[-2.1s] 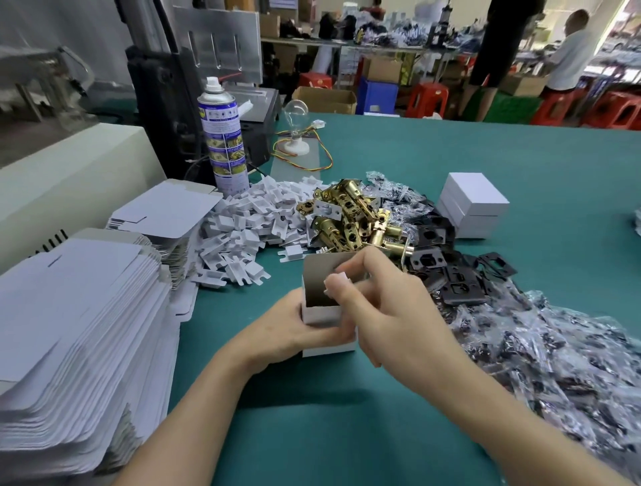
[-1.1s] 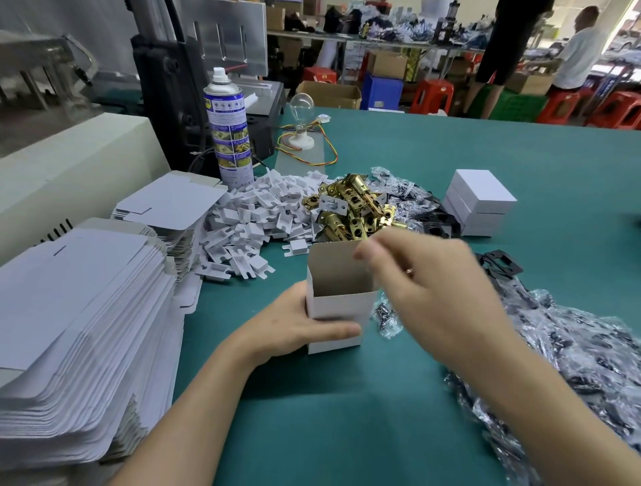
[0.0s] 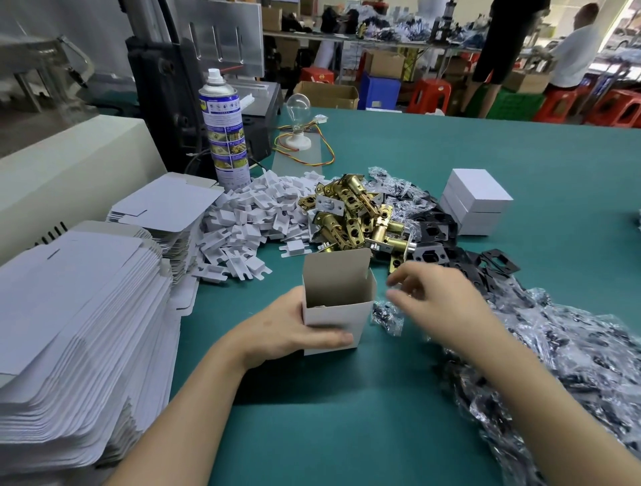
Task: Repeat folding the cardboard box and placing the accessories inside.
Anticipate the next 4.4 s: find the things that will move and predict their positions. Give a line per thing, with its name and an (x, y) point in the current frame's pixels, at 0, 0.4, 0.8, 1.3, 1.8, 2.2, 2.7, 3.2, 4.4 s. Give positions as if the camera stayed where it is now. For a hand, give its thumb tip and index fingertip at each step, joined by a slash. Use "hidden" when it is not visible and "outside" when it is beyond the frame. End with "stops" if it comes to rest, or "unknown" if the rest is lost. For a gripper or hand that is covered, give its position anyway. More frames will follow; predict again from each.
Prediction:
small white cardboard box: (337, 311) (344, 321) (347, 329) (347, 324) (346, 323) (345, 321) (345, 321) (344, 315) (341, 314)
black metal strike plate: hidden hidden hidden (423, 273) (423, 273) (423, 273) (418, 266) (404, 236) hidden
left hand: (346, 339)/(350, 301) (346, 354)/(353, 313) (350, 366)/(382, 303) (351, 362)/(378, 312) (349, 359)/(365, 320) (350, 357)/(365, 319) (345, 357)/(361, 317) (345, 351)/(356, 312) (344, 348)/(355, 312)
right hand: (383, 291)/(385, 284) (394, 283)/(394, 276) (391, 281)/(393, 276) (404, 280)/(416, 258) (419, 289)/(409, 267) (403, 279)/(396, 261) (401, 279)/(423, 260) (402, 233)/(413, 225) (375, 329)/(371, 306)

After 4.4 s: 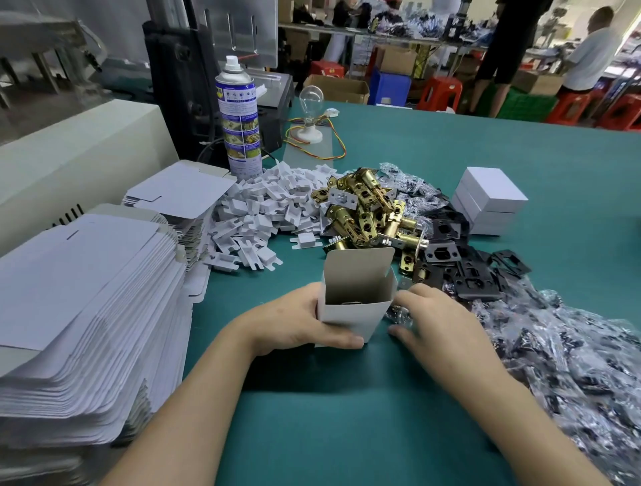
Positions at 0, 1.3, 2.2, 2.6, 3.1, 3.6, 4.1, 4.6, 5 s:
small white cardboard box: (354, 307) (349, 298) (346, 269) (342, 275) stops
left hand: (356, 340)/(368, 306) (354, 288)/(358, 261) (343, 252)/(332, 219) (339, 255)/(342, 253) (323, 243)/(316, 209) (328, 253)/(342, 251) (341, 246)/(345, 231) (328, 236)/(344, 235) (335, 243)/(346, 233)
right hand: (385, 323)/(382, 300) (396, 254)/(392, 245) (367, 265)/(366, 233) (363, 264)/(353, 256) (363, 259)/(351, 257) (359, 259)/(378, 242) (364, 259)/(361, 247) (362, 250)/(354, 238) (361, 248)/(352, 237)

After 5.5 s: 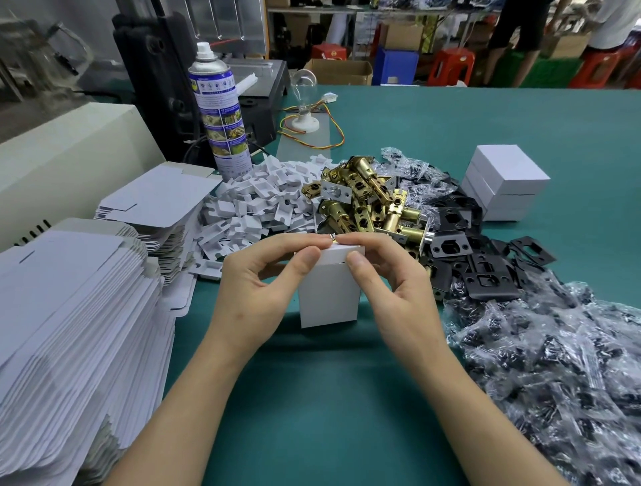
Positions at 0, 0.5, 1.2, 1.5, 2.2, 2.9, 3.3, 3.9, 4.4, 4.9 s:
small white cardboard box: (330, 287) (330, 286) (330, 288) (330, 288) (331, 290) (331, 289) (330, 289) (332, 290) (325, 255) (512, 128)
left hand: (310, 243)/(327, 233) (315, 242)/(328, 230) (316, 242)/(328, 236) (319, 250)/(330, 238) (320, 269)/(328, 252) (325, 270)/(339, 253) (327, 269)/(339, 257) (325, 270)/(331, 250) (274, 228)/(289, 217) (284, 234)/(295, 222)
right hand: (353, 255)/(338, 243) (352, 256)/(342, 244) (354, 254)/(341, 245) (354, 254)/(340, 246) (352, 265)/(341, 252) (350, 271)/(347, 263) (349, 271)/(349, 265) (350, 269)/(351, 262) (315, 293)/(344, 230) (498, 145)/(532, 130)

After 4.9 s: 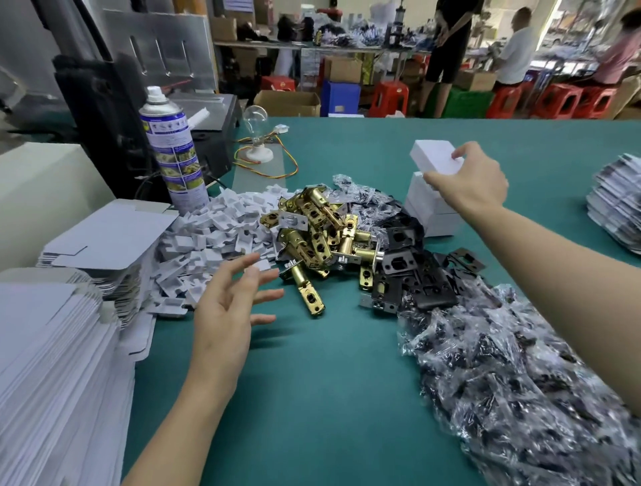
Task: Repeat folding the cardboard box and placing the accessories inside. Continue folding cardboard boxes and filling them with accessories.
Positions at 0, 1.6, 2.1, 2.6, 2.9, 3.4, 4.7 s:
small white cardboard box: (437, 160) (446, 178) stops
white folding carton blank: (112, 233) (112, 233) (104, 236) (191, 172) (290, 271) (294, 251) (287, 322)
left hand: (246, 266)/(256, 254) (277, 298)/(288, 308) unknown
right hand: (428, 173)/(453, 160) (190, 231)/(202, 241) (137, 246)/(147, 251) (236, 195)/(232, 208) (333, 273)/(326, 279) (334, 253)/(331, 257) (321, 298)/(317, 311)

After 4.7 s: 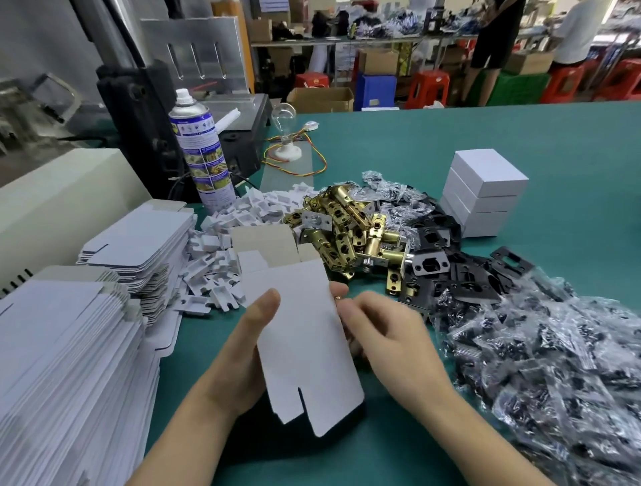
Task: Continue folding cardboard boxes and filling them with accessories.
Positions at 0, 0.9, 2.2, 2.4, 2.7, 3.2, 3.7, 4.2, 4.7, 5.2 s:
white folding carton blank: (301, 331) (323, 374) (345, 312) (348, 321) (344, 341) (322, 323) (353, 327) (353, 321) (350, 329) (349, 348)
left hand: (291, 282)/(332, 282) (348, 320)/(362, 312) (326, 308)/(332, 309) (330, 318)/(338, 317) (318, 294)/(335, 304) (293, 277)/(286, 258) (368, 342)/(341, 267) (321, 291)/(349, 281) (325, 300)/(304, 242) (324, 300)/(335, 280)
right hand: (339, 305)/(336, 318) (336, 315)/(356, 326) (364, 293)/(351, 292) (373, 283)/(359, 282) (362, 294)/(351, 291) (336, 297)/(308, 296) (380, 284)/(325, 292) (357, 296)/(360, 256) (358, 294)/(366, 250) (372, 294)/(366, 291)

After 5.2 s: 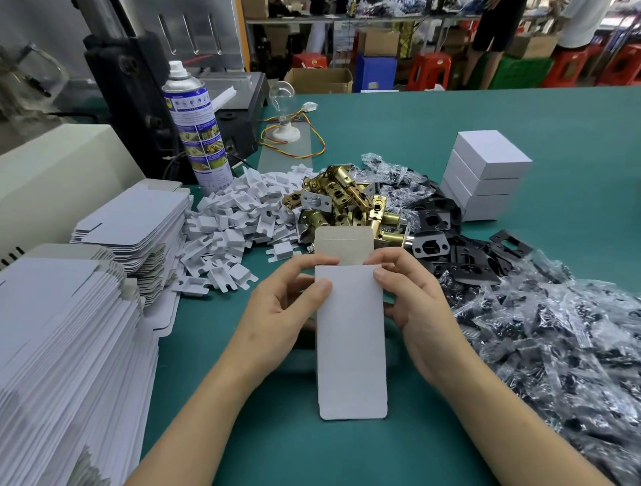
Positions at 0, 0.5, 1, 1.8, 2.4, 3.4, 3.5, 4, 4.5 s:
white folding carton blank: (351, 326) (350, 346) (354, 360) (353, 360) (365, 368) (366, 376) (365, 377) (372, 369) (374, 370)
left hand: (325, 279)/(336, 260) (323, 278)/(335, 274) (322, 284)/(337, 276) (321, 276)/(327, 287) (322, 287)/(339, 278) (323, 285)/(331, 298) (324, 287)/(331, 299) (324, 287)/(339, 286) (332, 296)/(346, 286)
right hand: (374, 274)/(367, 271) (363, 273)/(355, 290) (357, 277)/(350, 282) (346, 284)/(347, 278) (347, 280)/(346, 280) (346, 289)/(342, 292) (350, 292)/(339, 291) (357, 286)/(342, 282) (357, 286)/(350, 288)

